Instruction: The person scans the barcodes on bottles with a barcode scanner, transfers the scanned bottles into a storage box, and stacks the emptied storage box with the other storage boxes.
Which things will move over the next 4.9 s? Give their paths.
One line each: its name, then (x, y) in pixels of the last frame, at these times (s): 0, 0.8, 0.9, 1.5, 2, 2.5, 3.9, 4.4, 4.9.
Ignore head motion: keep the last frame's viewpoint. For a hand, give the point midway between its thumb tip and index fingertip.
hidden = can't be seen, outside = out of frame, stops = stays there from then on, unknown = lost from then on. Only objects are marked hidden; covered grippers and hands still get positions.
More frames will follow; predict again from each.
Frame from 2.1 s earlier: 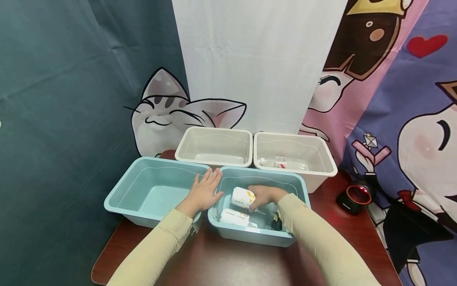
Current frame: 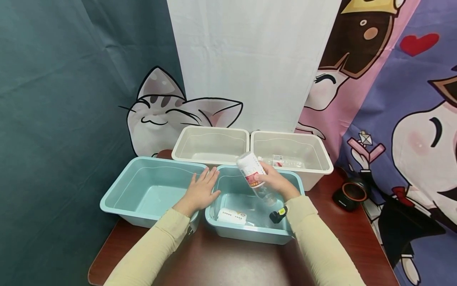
clear plastic bottle with white, red and yellow label: (256, 179) (265, 172) (266, 171) (281, 165) (297, 162) (317, 161) (349, 160) (361, 160) (373, 158)
right hand: (252, 173) (261, 164) (263, 162) (283, 150) (299, 148) (318, 147) (347, 148) (359, 149) (368, 147)

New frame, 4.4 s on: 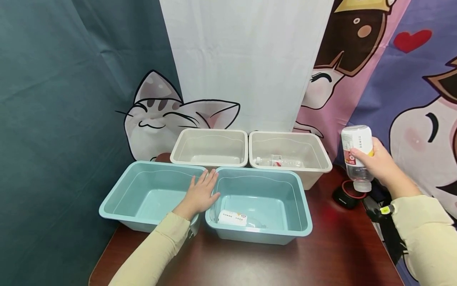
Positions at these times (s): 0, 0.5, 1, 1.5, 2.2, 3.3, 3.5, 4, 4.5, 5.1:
clear plastic bottle with white, red and yellow label: (358, 157) (371, 155) (379, 152) (381, 149) (382, 150) (372, 170) (369, 174) (363, 181) (358, 186) (356, 189)
right hand: (356, 146) (366, 145) (375, 143) (376, 143) (377, 150) (370, 170) (367, 174) (362, 180) (358, 185) (356, 189)

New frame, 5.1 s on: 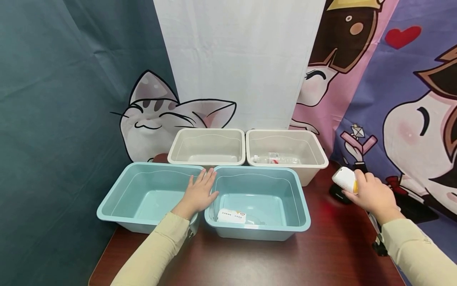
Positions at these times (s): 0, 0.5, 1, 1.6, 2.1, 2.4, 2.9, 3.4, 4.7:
clear plastic bottle with white, red and yellow label: (352, 184) (351, 188) (351, 191) (352, 189) (350, 178) (345, 171) (327, 161) (309, 156) (269, 150)
right hand: (352, 184) (352, 189) (351, 190) (352, 188) (350, 177) (343, 171) (326, 161) (306, 156) (262, 150)

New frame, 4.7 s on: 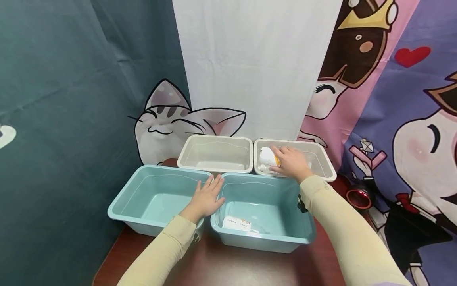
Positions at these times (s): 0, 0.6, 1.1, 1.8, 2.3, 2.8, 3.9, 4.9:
clear plastic bottle with white, red and yellow label: (276, 159) (259, 158) (246, 158) (236, 159) (231, 159) (225, 159) (223, 166) (223, 166)
right hand: (270, 158) (257, 157) (242, 158) (231, 157) (226, 158) (221, 158) (220, 158) (238, 185)

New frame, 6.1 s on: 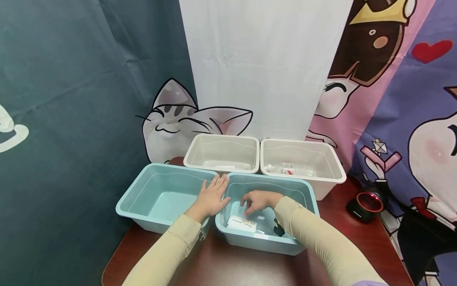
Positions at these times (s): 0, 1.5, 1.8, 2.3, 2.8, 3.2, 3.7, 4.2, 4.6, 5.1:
clear plastic bottle with white, red and yellow label: (250, 226) (250, 225) (250, 219) (254, 207) (260, 198) (264, 192) (268, 187) (270, 187) (274, 185) (276, 184)
right hand: (242, 212) (244, 225) (244, 220) (247, 206) (250, 198) (254, 189) (264, 180) (262, 179) (267, 176) (271, 171)

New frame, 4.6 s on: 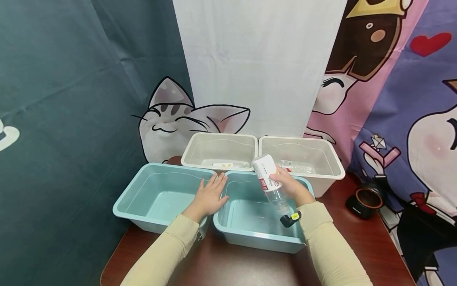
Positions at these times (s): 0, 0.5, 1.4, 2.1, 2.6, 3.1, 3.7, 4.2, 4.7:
clear plastic bottle with white, red and yellow label: (271, 183) (274, 182) (277, 180) (300, 172) (318, 172) (338, 172) (354, 173) (366, 174) (371, 175)
right hand: (265, 174) (269, 169) (275, 166) (298, 158) (315, 157) (333, 157) (345, 159) (358, 161) (361, 168)

